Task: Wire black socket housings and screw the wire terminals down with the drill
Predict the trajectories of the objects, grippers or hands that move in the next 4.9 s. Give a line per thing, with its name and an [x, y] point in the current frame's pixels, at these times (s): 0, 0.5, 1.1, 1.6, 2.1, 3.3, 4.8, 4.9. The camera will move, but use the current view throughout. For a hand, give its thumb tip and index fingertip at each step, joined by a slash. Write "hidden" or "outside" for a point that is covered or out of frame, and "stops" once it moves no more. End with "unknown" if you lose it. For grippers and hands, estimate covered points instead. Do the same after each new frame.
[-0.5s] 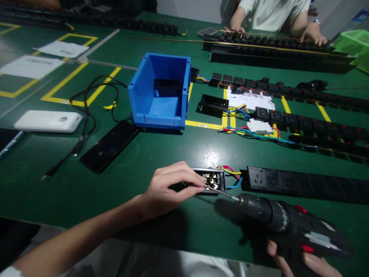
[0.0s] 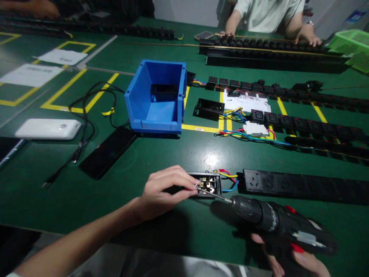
black cordless drill: hidden [280, 218] [286, 217] [288, 216] [286, 213] [289, 214] stops
left hand: [194, 193]/[198, 190] [190, 187]/[199, 183] [189, 180]/[196, 176] [174, 189]/[180, 174] [176, 182]/[178, 180] [212, 172]/[221, 167] [209, 170]/[215, 166] [209, 171]/[215, 167]

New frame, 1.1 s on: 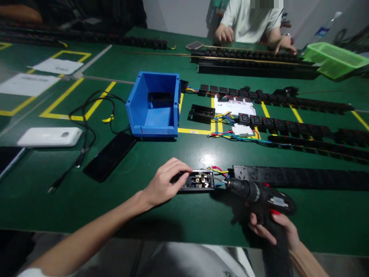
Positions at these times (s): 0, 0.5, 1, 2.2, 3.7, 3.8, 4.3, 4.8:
left hand: [186, 176]/[192, 172] [173, 184]/[178, 172] [176, 178]/[177, 176] [205, 167]/[212, 163] [202, 166]/[207, 162] stops
right hand: [270, 214]/[250, 218] [272, 213]/[253, 215] [271, 210]/[250, 209] [272, 211]/[251, 210] [273, 212]/[249, 206] stops

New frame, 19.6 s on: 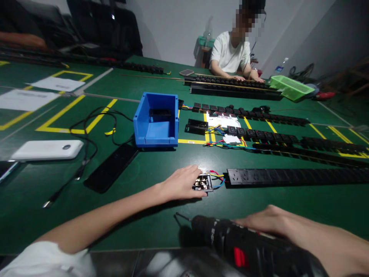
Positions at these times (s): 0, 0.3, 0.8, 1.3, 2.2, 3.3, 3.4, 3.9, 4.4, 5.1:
black cordless drill: hidden [212, 244] [185, 231] [176, 226] [169, 213] [163, 205] stops
left hand: [207, 195]/[203, 177] [207, 195]/[203, 176] [207, 194]/[205, 175] [207, 192]/[205, 174] [203, 192]/[203, 172] [204, 194]/[205, 174] [204, 194]/[205, 174] [204, 193]/[207, 170] [203, 192]/[206, 174] [204, 192]/[206, 175]

